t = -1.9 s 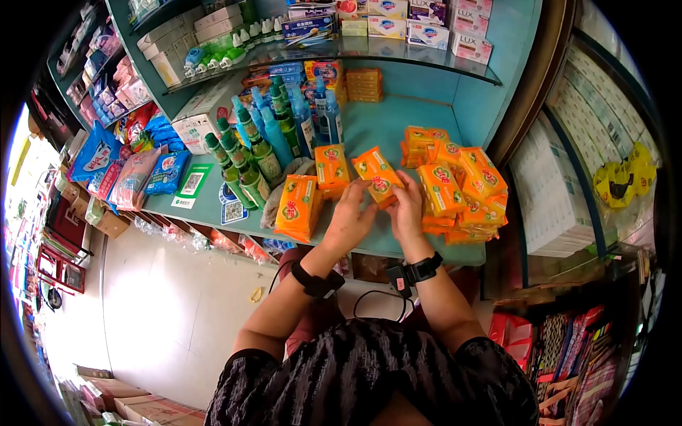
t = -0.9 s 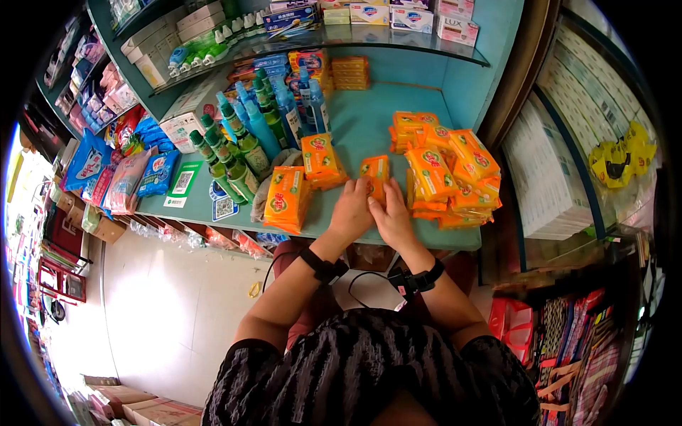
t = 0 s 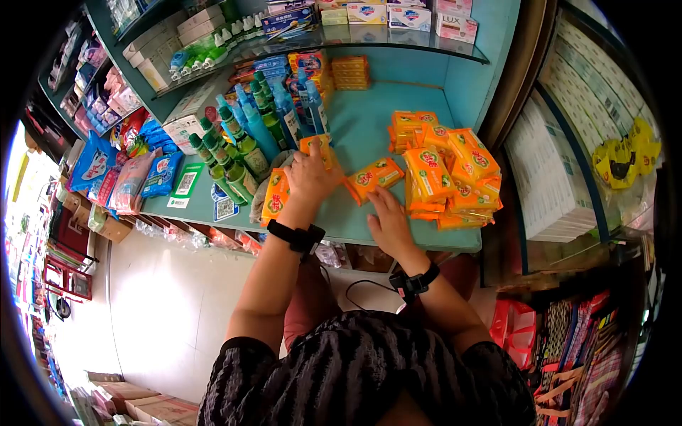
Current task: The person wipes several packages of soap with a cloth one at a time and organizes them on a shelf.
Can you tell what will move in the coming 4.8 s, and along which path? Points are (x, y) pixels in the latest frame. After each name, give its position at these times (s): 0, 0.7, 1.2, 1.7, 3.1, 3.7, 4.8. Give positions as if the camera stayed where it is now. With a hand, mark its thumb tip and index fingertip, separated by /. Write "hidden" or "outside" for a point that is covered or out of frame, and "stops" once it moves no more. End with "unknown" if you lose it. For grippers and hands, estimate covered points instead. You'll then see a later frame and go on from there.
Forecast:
orange soap package: (319, 153) (379, 174) (376, 168) (369, 178) (381, 152) (364, 151) (351, 130)
left hand: (335, 167)/(314, 140) (373, 198)/(376, 156) (383, 181)/(365, 151) (357, 205)/(362, 165) (374, 173)/(370, 134) (367, 194)/(369, 175) (345, 204)/(343, 195)
right hand: (372, 217)/(372, 194) (375, 216)/(377, 202) (365, 214)/(386, 182) (398, 186)/(386, 170) (378, 222)/(374, 212) (376, 219)/(375, 206) (361, 149)/(362, 119)

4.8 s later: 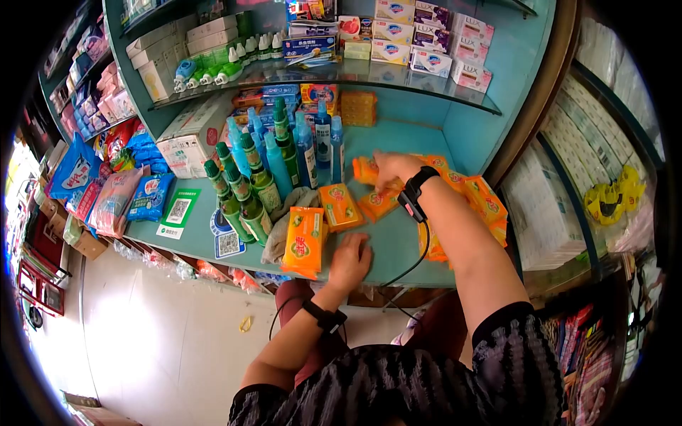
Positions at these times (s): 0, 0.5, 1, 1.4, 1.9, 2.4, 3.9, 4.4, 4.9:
orange soap package: (379, 202) (379, 202) (379, 202) (379, 202) (379, 202) (380, 204) (359, 89) (356, 91) (358, 85)
orange soap package: (370, 171) (360, 104) (354, 94) stops
right hand: (380, 191)/(379, 161) (365, 119)/(369, 95) (356, 91)/(355, 78) (357, 87)/(359, 80) (361, 95)/(357, 92) (401, 207)/(381, 187) (371, 85)/(373, 82) (368, 86)/(370, 82) (371, 92)/(373, 88)

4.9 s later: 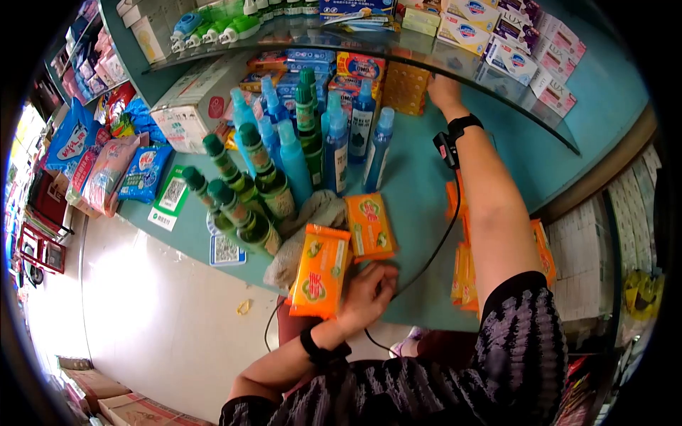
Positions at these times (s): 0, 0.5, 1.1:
right hand: (429, 77)/(430, 73) (406, 156)/(407, 162) (374, 237)/(381, 218)

